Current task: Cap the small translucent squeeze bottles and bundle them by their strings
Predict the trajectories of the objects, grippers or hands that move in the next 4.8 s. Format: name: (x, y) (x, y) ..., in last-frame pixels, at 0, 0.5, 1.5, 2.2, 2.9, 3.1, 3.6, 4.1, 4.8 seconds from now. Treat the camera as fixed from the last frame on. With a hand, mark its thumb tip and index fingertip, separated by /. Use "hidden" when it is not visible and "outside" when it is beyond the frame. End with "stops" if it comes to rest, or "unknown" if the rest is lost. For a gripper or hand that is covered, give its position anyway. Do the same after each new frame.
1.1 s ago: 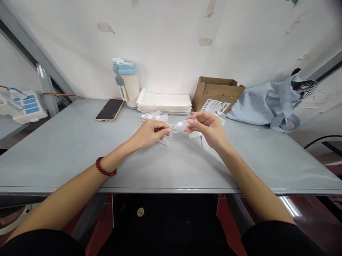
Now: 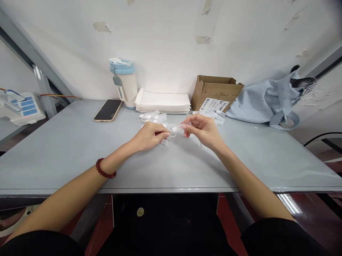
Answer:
small translucent squeeze bottle with string: (180, 128) (180, 126) (181, 126) (180, 128) (181, 127) (179, 128) (159, 110) (157, 124) hidden
small translucent squeeze bottle with string: (193, 135) (193, 135) (193, 135) (193, 135) (193, 135) (193, 135) (193, 135) (195, 133) (188, 119)
left hand: (170, 134)/(167, 141) (170, 132)/(171, 133) (169, 130)/(169, 134) (169, 131)/(170, 135) (171, 131)/(171, 135) (170, 132)/(171, 137) (150, 114)/(149, 117) (149, 125)/(146, 131) (165, 129)/(167, 127)
right hand: (183, 126)/(184, 125) (184, 124)/(185, 123) (185, 123)/(185, 123) (184, 125)/(184, 124) (185, 124)/(185, 124) (184, 126)/(184, 126) (187, 127)/(187, 124) (197, 137)/(190, 134) (191, 120)/(189, 116)

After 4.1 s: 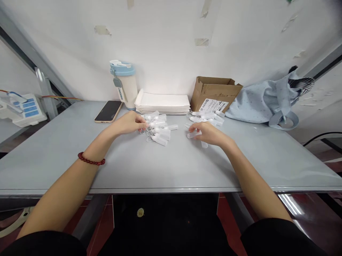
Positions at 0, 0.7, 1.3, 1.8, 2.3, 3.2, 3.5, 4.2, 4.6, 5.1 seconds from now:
small translucent squeeze bottle with string: (194, 134) (187, 119) (182, 124) (181, 125) (180, 129) (179, 129) (179, 129) (178, 132) (179, 130) (179, 129)
left hand: (149, 126)/(146, 132) (164, 129)/(167, 127) (168, 131)/(167, 137) (170, 132)/(168, 137) (167, 135)/(167, 140) (167, 135)/(167, 139) (168, 133)/(167, 137) (168, 136)/(166, 142) (168, 134)/(168, 138) (168, 132)/(167, 137)
right hand: (196, 138)/(190, 134) (190, 120)/(189, 116) (185, 124)/(185, 120) (184, 126)/(183, 123) (182, 130)/(182, 127) (181, 131)/(180, 128) (182, 129)/(181, 127) (178, 133)/(178, 131) (180, 130)/(179, 128) (181, 129)/(180, 127)

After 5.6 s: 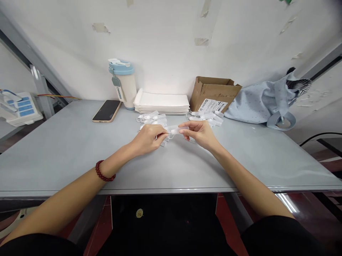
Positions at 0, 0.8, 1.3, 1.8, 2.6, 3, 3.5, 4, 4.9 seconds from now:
left hand: (167, 134)/(166, 140) (169, 136)/(169, 135) (167, 131)/(166, 134) (167, 129)/(166, 130) (166, 131)/(166, 132) (165, 132)/(166, 135) (165, 134)/(166, 137) (164, 129)/(164, 132) unknown
right hand: (178, 131)/(178, 129) (180, 129)/(179, 127) (180, 129)/(180, 126) (182, 126)/(181, 123) (182, 127)/(181, 124) (181, 129)/(180, 126) (179, 130)/(178, 128) (177, 131)/(175, 126) (205, 145)/(205, 142)

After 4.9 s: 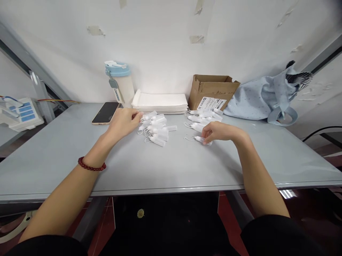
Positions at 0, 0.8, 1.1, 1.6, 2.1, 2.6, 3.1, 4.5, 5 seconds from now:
small translucent squeeze bottle with string: (203, 140) (188, 134) (185, 135) (185, 133) (185, 133) (184, 133) (183, 132) stops
right hand: (204, 144)/(204, 141) (188, 139)/(187, 138) (186, 139)/(185, 138) (184, 137)/(182, 135) (184, 137)/(182, 136) (183, 137)/(182, 136) (181, 135)/(180, 134) (179, 134)/(179, 130) (179, 130)/(179, 132)

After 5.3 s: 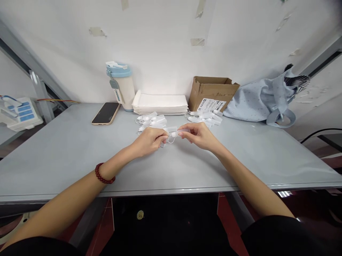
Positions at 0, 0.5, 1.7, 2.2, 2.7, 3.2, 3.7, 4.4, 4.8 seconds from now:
small translucent squeeze bottle with string: (180, 133) (180, 131) (179, 133) (180, 129) (180, 131) (179, 133) (177, 125) (159, 122) (160, 122)
left hand: (167, 137)/(167, 144) (165, 136)/(168, 136) (166, 136)/(167, 140) (165, 134)/(166, 135) (167, 134)/(166, 138) (166, 136)/(167, 139) (163, 128)/(163, 132) (152, 122)/(147, 130) (157, 124)/(152, 133)
right hand: (178, 133)/(177, 135) (178, 132)/(177, 131) (177, 134)/(175, 133) (180, 132)/(178, 127) (180, 132)/(177, 129) (178, 136)/(175, 133) (179, 127)/(178, 122) (198, 129)/(196, 127) (193, 129)/(192, 128)

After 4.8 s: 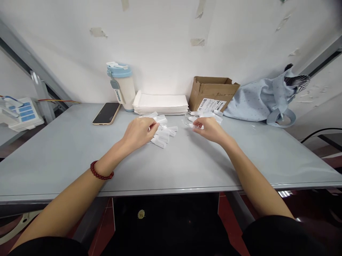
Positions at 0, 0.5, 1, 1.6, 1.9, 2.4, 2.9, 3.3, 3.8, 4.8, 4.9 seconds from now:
small translucent squeeze bottle with string: (196, 127) (184, 131) (182, 133) (183, 133) (182, 133) (180, 134) (180, 134) (180, 131) (180, 132) stops
left hand: (158, 124)/(153, 133) (167, 128)/(166, 134) (169, 131)/(170, 139) (168, 132)/(170, 139) (168, 132)/(170, 139) (167, 134)/(168, 141) (167, 135)/(168, 142) (171, 136)/(171, 134) (167, 132)/(168, 135) (168, 136)/(168, 139) (168, 136)/(168, 139)
right hand: (194, 129)/(193, 128) (183, 133)/(181, 132) (179, 136)/(177, 134) (178, 136)/(177, 134) (178, 136)/(176, 134) (177, 136)/(174, 135) (176, 137)/(173, 136) (177, 135)/(174, 132) (176, 135)/(174, 132) (175, 136)/(172, 135) (176, 137)/(172, 135)

